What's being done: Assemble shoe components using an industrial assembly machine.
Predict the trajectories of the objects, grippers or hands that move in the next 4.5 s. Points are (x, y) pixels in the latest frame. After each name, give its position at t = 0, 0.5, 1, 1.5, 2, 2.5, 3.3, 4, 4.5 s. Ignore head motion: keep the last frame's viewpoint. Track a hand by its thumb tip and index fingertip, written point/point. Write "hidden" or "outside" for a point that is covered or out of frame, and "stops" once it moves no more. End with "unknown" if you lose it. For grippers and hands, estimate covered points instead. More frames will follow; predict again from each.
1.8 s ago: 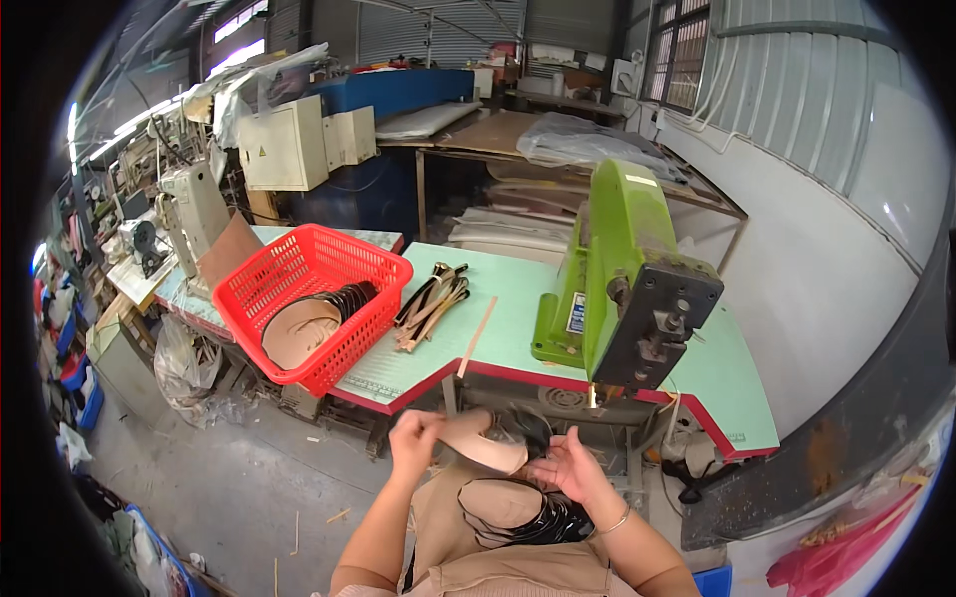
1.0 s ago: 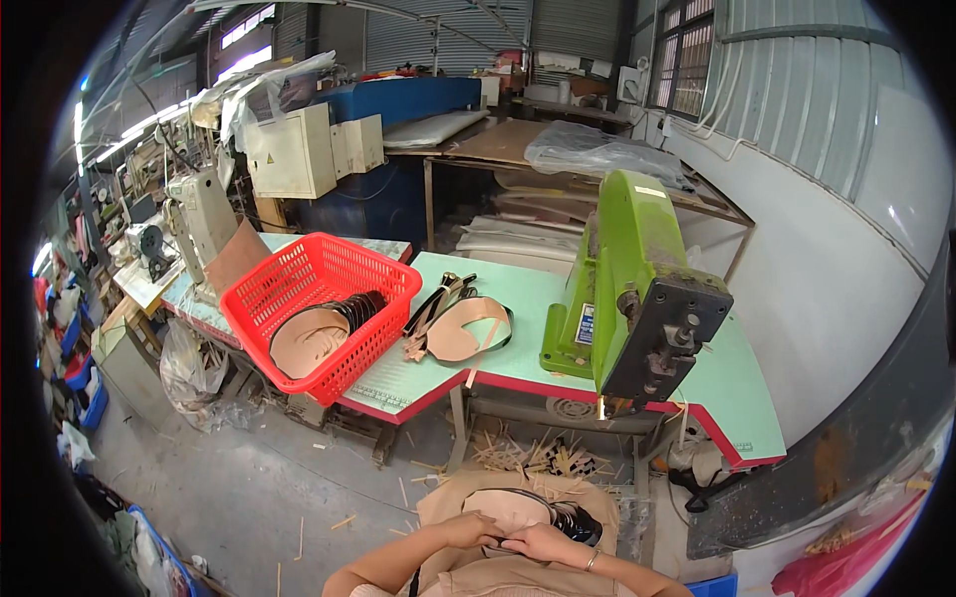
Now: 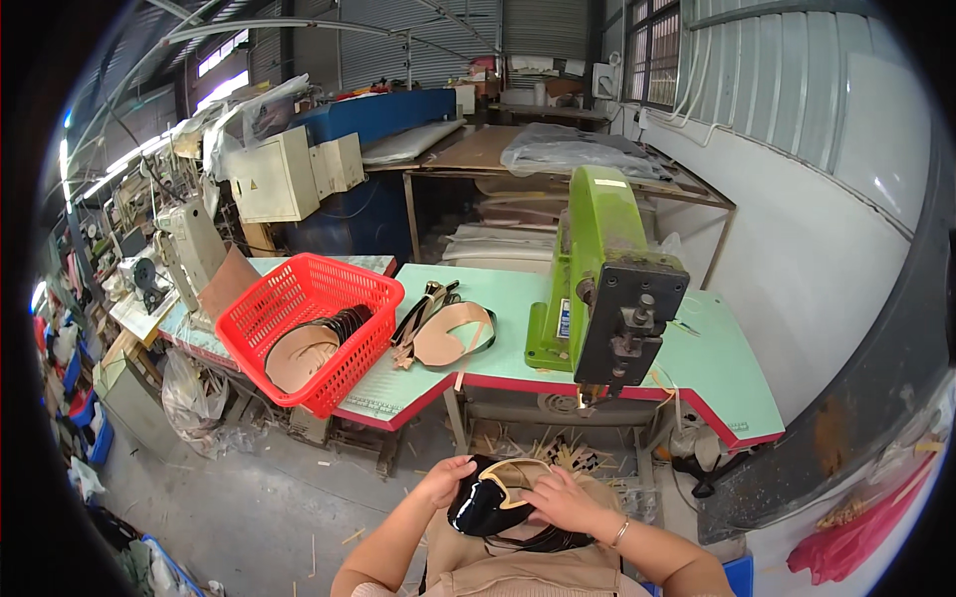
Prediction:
black shoe upper with tan lining: (493, 497) (568, 460) (582, 425) (559, 414) (570, 416) (577, 413) (576, 417) (583, 419) (574, 408)
left hand: (478, 465)/(484, 460) (561, 468)/(553, 457) (571, 427)/(564, 418) (540, 420)/(537, 405) (553, 413)/(549, 409) (553, 416)/(549, 409) (538, 407)/(532, 402) (541, 412)/(533, 407) (585, 449)/(595, 437)
right hand: (532, 516)/(526, 498) (595, 462)/(603, 443) (610, 423)/(607, 406) (580, 424)/(581, 373) (596, 423)/(590, 397) (592, 419)/(581, 376) (593, 419)/(591, 387) (597, 420)/(593, 383) (577, 420)/(582, 372)

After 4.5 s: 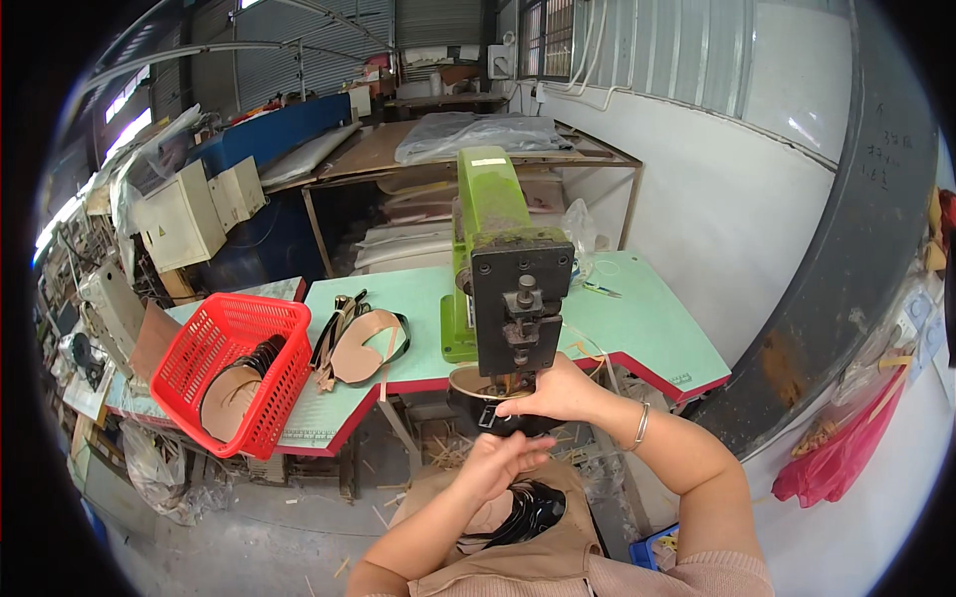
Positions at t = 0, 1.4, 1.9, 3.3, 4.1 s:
black shoe upper with tan lining: (493, 403) (525, 399) (509, 404) (515, 431) (518, 424)
left hand: (523, 437)/(532, 422) (484, 417)/(493, 405) (497, 417)/(488, 397) (470, 417)/(455, 403) (487, 405)/(479, 411)
right hand: (504, 412)/(499, 362) (532, 388)/(498, 364) (522, 389)/(501, 357) (508, 411)/(504, 362) (529, 393)/(528, 382)

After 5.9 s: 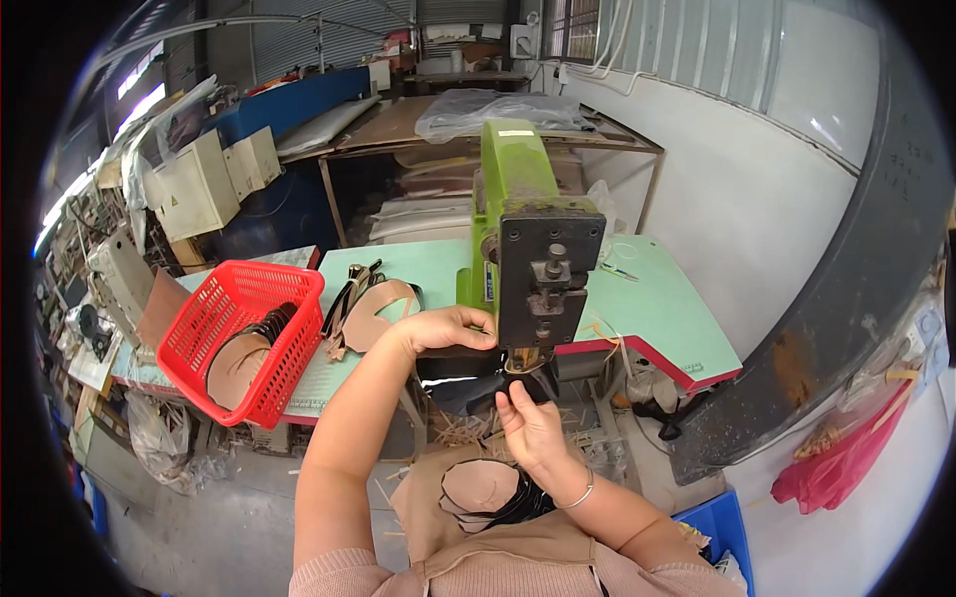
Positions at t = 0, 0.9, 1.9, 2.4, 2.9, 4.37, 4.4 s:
black shoe upper with tan lining: (475, 382) (449, 393) (474, 429) (520, 396) (511, 378) (381, 315) (381, 315)
left hand: (497, 342)/(495, 346) (455, 371)/(458, 367) (441, 474)/(462, 447) (512, 404)/(497, 397) (492, 389)/(483, 382) (476, 535)/(488, 522) (476, 531)/(486, 517)
right hand: (516, 384)/(519, 371) (468, 407)/(472, 386) (508, 450)/(509, 437) (547, 400)/(557, 377) (538, 386)/(545, 361) (506, 527)/(489, 521) (508, 527)/(491, 522)

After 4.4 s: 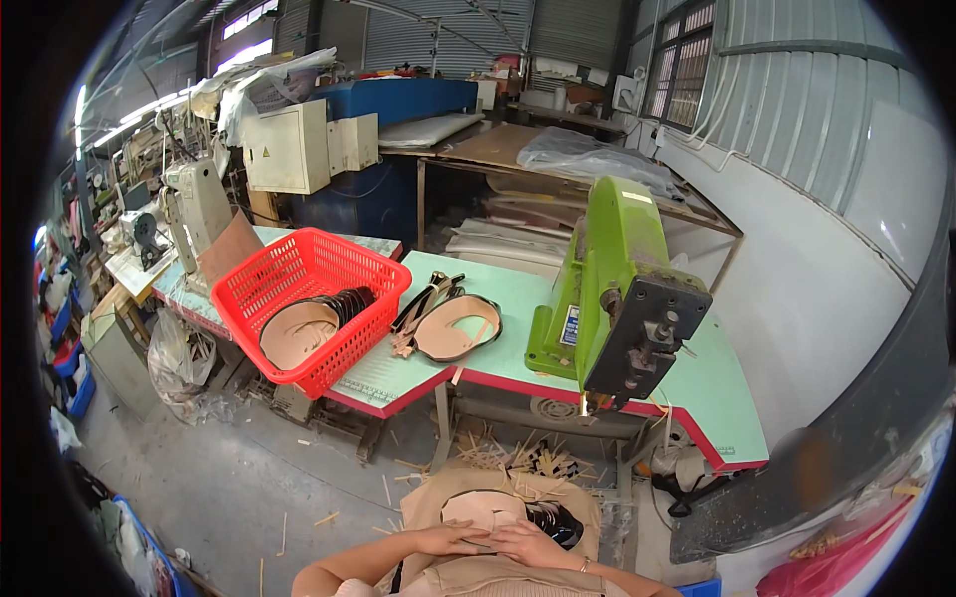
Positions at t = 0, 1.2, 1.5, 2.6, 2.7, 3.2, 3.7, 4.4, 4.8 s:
black shoe upper with tan lining: (484, 512) (558, 473) (582, 434) (571, 424) (569, 424) (578, 419) (583, 428) (576, 427) (584, 424)
left hand: (474, 552)/(487, 541) (548, 488)/(549, 466) (567, 442)/(559, 430) (562, 425)/(556, 415) (554, 422)/(546, 413) (554, 427)/(547, 416) (553, 420)/(543, 415) (544, 424)/(539, 414) (567, 424)/(550, 416)
right hand: (506, 556)/(492, 547) (566, 477)/(580, 464) (597, 441)/(607, 428) (588, 428)/(589, 398) (590, 430)/(589, 394) (582, 435)/(580, 392) (568, 430)/(576, 387) (576, 434)/(577, 383) (602, 429)/(605, 405)

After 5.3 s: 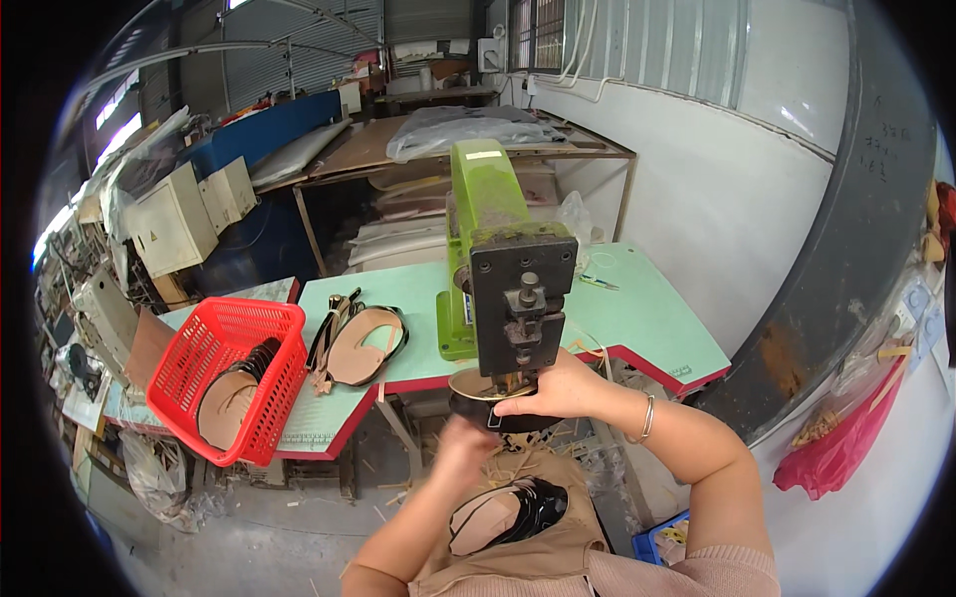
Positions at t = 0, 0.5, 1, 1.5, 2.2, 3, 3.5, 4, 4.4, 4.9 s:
black shoe upper with tan lining: (497, 403) (546, 392) (533, 391) (509, 398) (488, 418) (510, 430) (508, 436) (527, 423) (529, 425) (502, 427)
left hand: (481, 426)/(476, 402) (513, 416)/(516, 398) (474, 413)/(476, 393) (488, 414)/(478, 395) (474, 399)/(472, 380) (468, 417)/(450, 400) (491, 409)/(483, 410) (492, 415)/(483, 413) (494, 412)/(484, 414) (479, 394)/(479, 404)
right hand: (500, 414)/(491, 367) (559, 394)/(533, 365) (529, 406)/(482, 362) (508, 407)/(487, 358) (510, 410)/(524, 396) (494, 418)/(488, 369) (547, 381)/(526, 403) (525, 390)/(516, 371) (523, 389)/(512, 371) (521, 390)/(522, 377)

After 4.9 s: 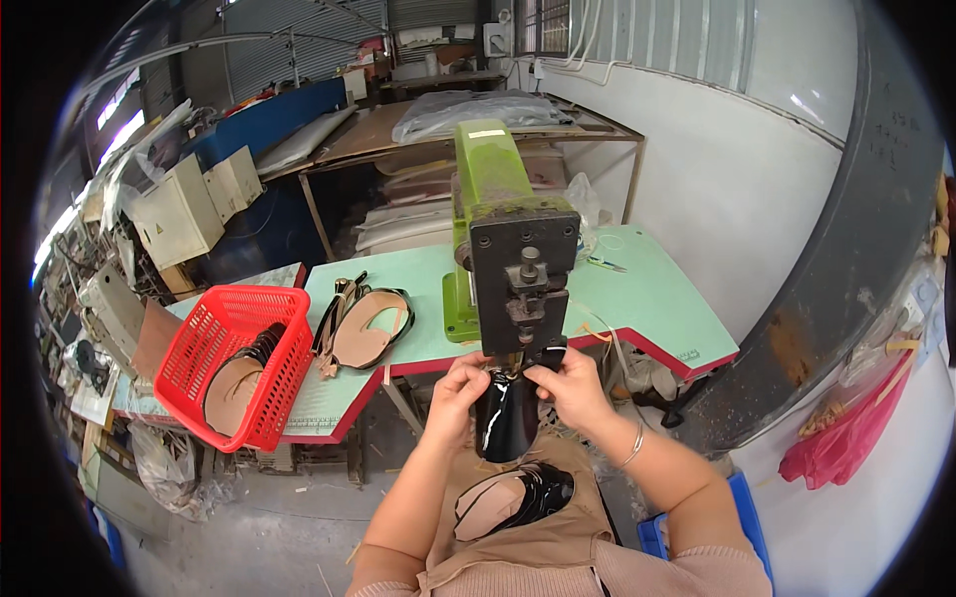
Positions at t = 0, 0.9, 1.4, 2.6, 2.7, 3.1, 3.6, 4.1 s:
black shoe upper with tan lining: (508, 407) (455, 389) (477, 430) (347, 339) stops
left hand: (487, 375)/(486, 386) (455, 352)/(462, 355) (505, 443)/(495, 430) (732, 518)/(752, 499) (759, 504)/(773, 490) (764, 548)/(772, 537) (755, 595)/(750, 591) (687, 550)/(704, 539)
right hand: (529, 371)/(531, 358) (474, 396)/(475, 378) (524, 442)/(514, 430) (585, 526)/(581, 525) (417, 560)/(413, 557) outside outside/(390, 595) (453, 544)/(449, 536)

